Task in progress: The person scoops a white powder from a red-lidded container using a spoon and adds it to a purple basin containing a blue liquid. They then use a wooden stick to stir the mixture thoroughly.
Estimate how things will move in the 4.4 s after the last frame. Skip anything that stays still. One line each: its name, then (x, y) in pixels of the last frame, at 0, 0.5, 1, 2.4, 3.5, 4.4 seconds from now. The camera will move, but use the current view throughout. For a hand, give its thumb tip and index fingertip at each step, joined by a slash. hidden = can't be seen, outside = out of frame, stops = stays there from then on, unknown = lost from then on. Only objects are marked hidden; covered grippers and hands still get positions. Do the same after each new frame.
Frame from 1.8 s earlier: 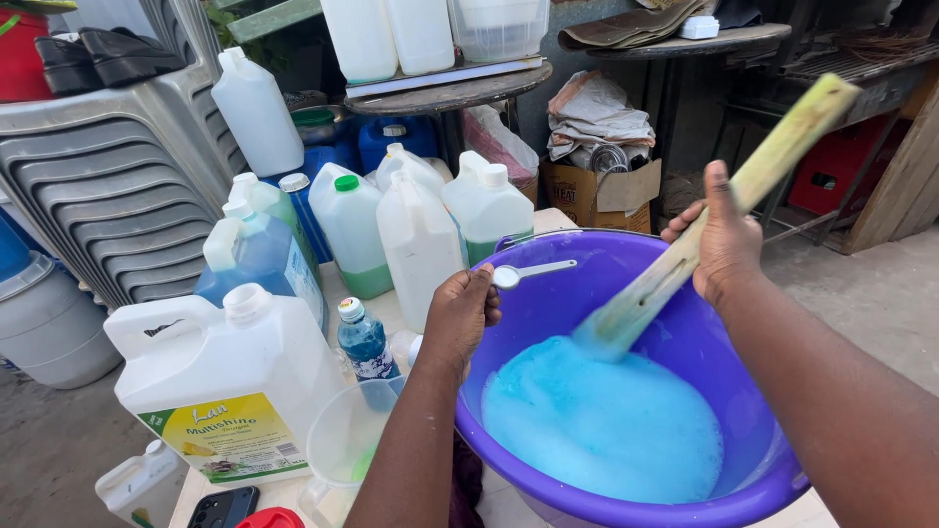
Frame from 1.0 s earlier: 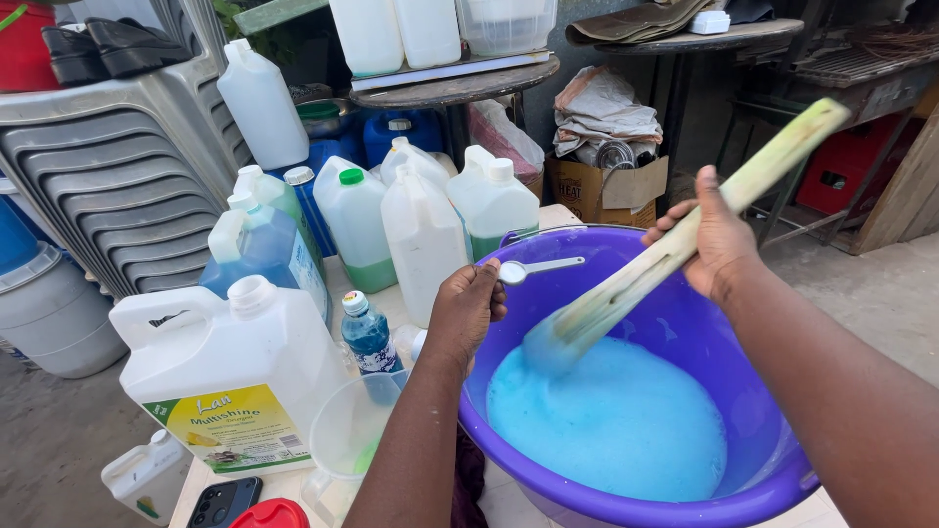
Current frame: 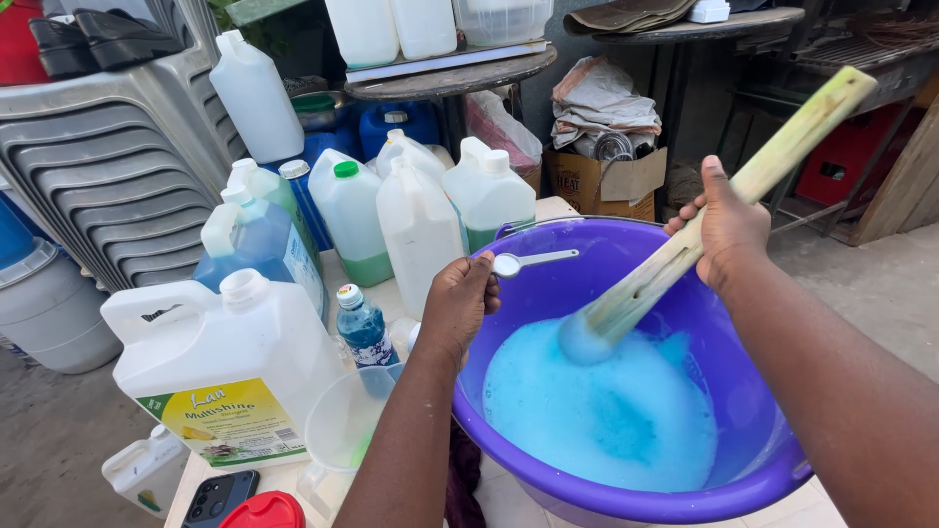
wooden stirring stick: (716, 213) (681, 190) (668, 286) (653, 238) (610, 256) (651, 217)
right hand: (709, 157)/(702, 204) (632, 169)/(659, 194) (623, 228)/(640, 254) (602, 219)/(625, 231) (582, 216)/(596, 239) (604, 207)/(620, 226)

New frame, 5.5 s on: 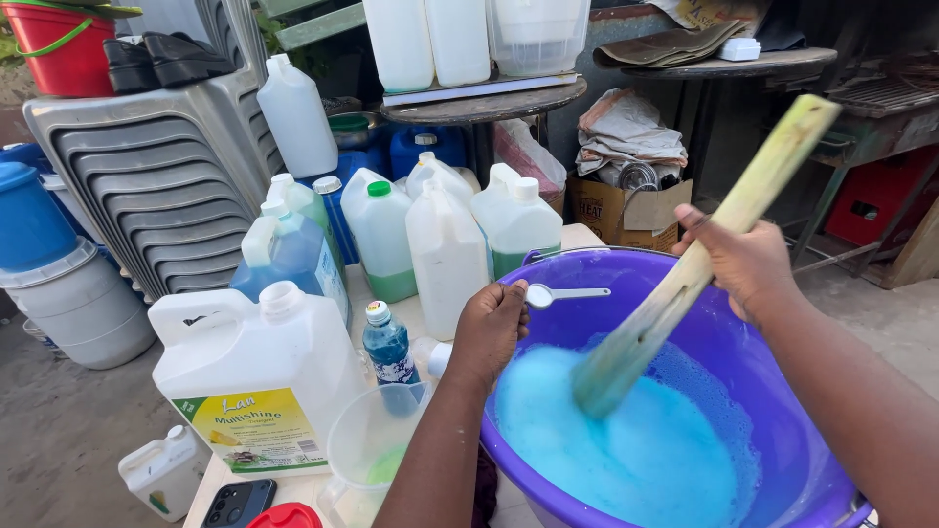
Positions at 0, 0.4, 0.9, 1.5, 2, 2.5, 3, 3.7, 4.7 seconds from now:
wooden stirring stick: (701, 257) (719, 241) (669, 259) (712, 267) (723, 240) (673, 255) (689, 243) (659, 279) (672, 268)
right hand: (681, 209)/(688, 234) (686, 212)/(693, 236) (650, 248)/(627, 271) (683, 214)/(694, 250) (684, 216)/(680, 261) (642, 244)/(616, 285) (669, 217)/(647, 256) (627, 324)/(630, 299) (624, 289)/(628, 275)

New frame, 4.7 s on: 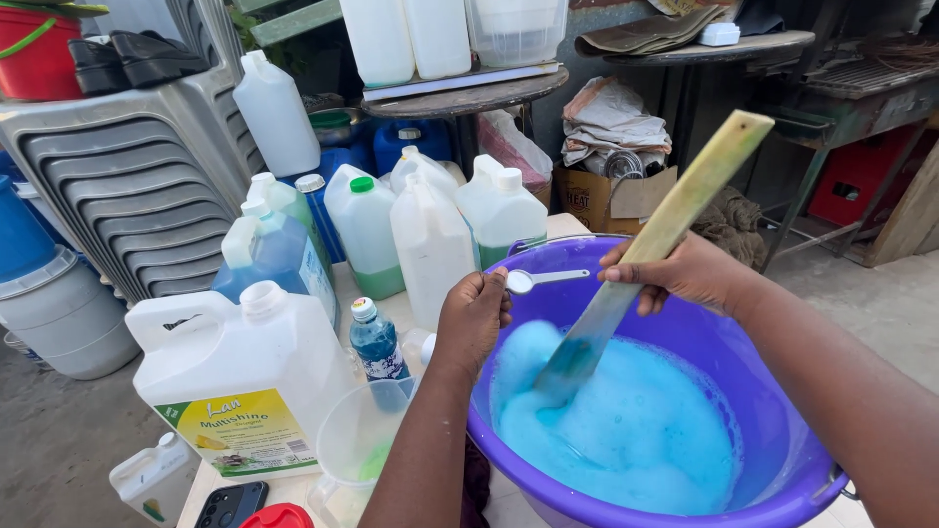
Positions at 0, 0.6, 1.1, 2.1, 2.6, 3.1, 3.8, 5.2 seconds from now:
wooden stirring stick: (650, 257) (631, 285) (715, 227) (720, 225) (695, 249) (693, 250) (696, 246) (664, 266)
small white plastic measuring spoon: (541, 277) (542, 278) (551, 293) (557, 296) (560, 307) (567, 311) (562, 304) (564, 304)
left hand: (500, 274)/(510, 297) (499, 275)/(509, 299) (510, 281)/(520, 309) (518, 281)/(517, 315) (527, 286)/(513, 318) (536, 289)/(521, 321) (527, 285)/(515, 317) (528, 284)/(515, 318)
right hand: (604, 278)/(608, 265) (590, 287)/(603, 285) (708, 174)/(692, 220) (723, 170)/(698, 216) (709, 174)/(684, 220) (701, 179)/(682, 226) (699, 181)/(680, 228) (638, 254)/(636, 264)

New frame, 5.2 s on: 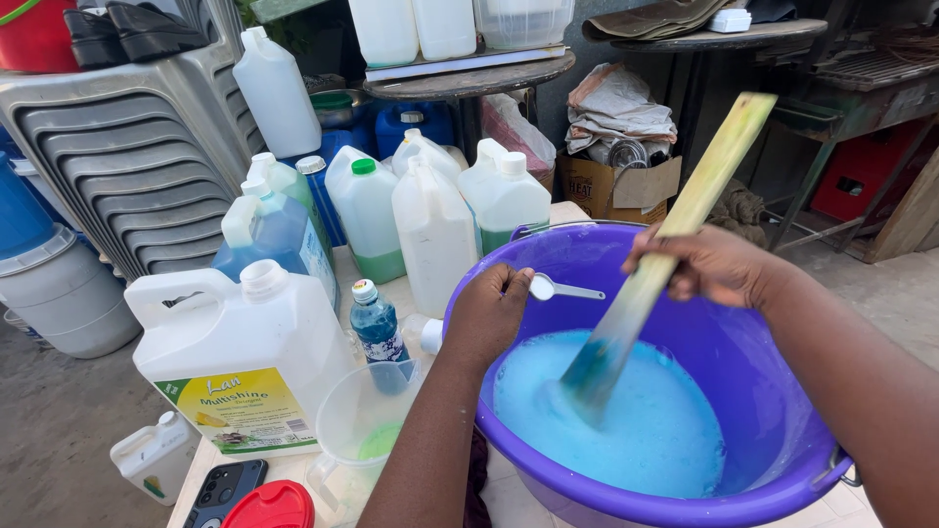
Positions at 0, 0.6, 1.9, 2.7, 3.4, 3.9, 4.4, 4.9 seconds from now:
wooden stirring stick: (665, 255) (662, 224) (647, 263) (663, 237) (673, 227) (660, 264) (674, 262) (692, 214)
small white plastic measuring spoon: (563, 290) (561, 290) (547, 268) (549, 274) stops
left hand: (529, 270)/(514, 303) (520, 272)/(522, 302) (503, 261)/(516, 286) (508, 261)/(518, 288) stops
right hand: (639, 243)/(637, 252) (629, 264)/(642, 229) (606, 289)/(607, 276) (614, 261)/(618, 254) (621, 230)/(631, 237) (615, 248)/(628, 259) (631, 251)/(646, 265) (643, 215)/(654, 239)

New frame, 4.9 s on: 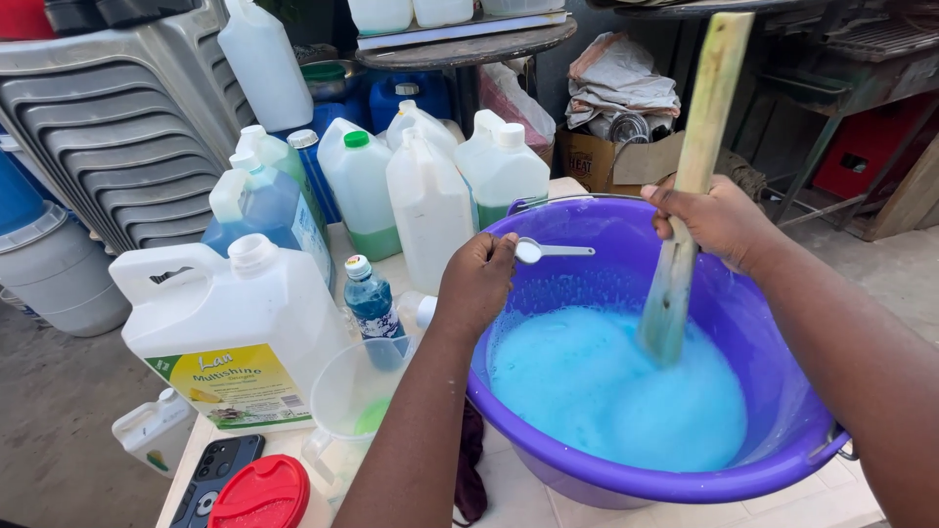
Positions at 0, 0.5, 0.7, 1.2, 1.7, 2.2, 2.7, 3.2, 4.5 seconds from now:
wooden stirring stick: (694, 188) (690, 183) (670, 235) (682, 205) (689, 192) (703, 185) (697, 178) (697, 187) (692, 196)
right hand: (643, 190)/(654, 214) (634, 193)/(636, 222) (626, 227)/(643, 243) (641, 212)/(651, 232) (639, 197)/(652, 231) (653, 187)/(664, 207) (640, 191)/(646, 215) (638, 184)/(643, 202) (649, 208)/(656, 229)

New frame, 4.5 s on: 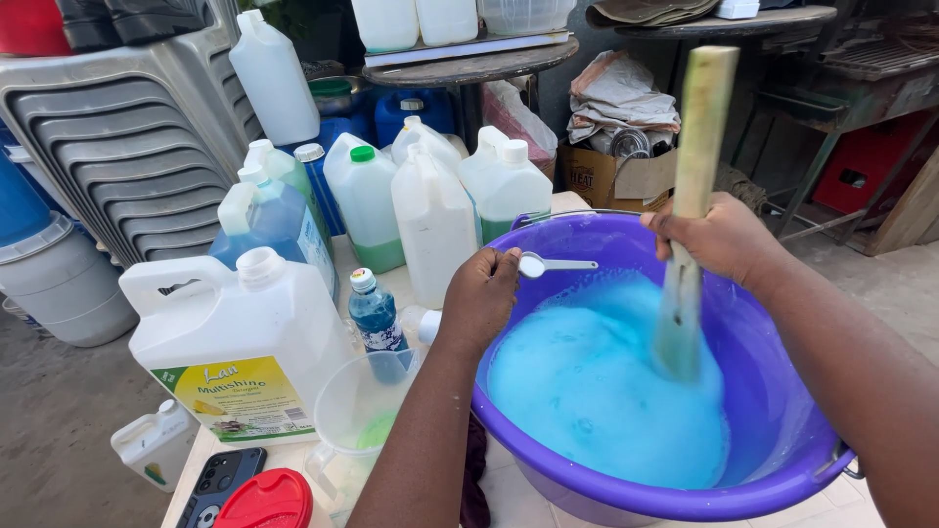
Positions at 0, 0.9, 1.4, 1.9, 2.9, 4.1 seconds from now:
wooden stirring stick: (693, 214) (738, 237) (707, 315) (720, 307) stops
right hand: (650, 225)/(657, 246) (727, 182)/(714, 221) (759, 175)/(758, 173) (554, 243)/(554, 234) (552, 274)/(551, 261) (546, 281)/(550, 261)

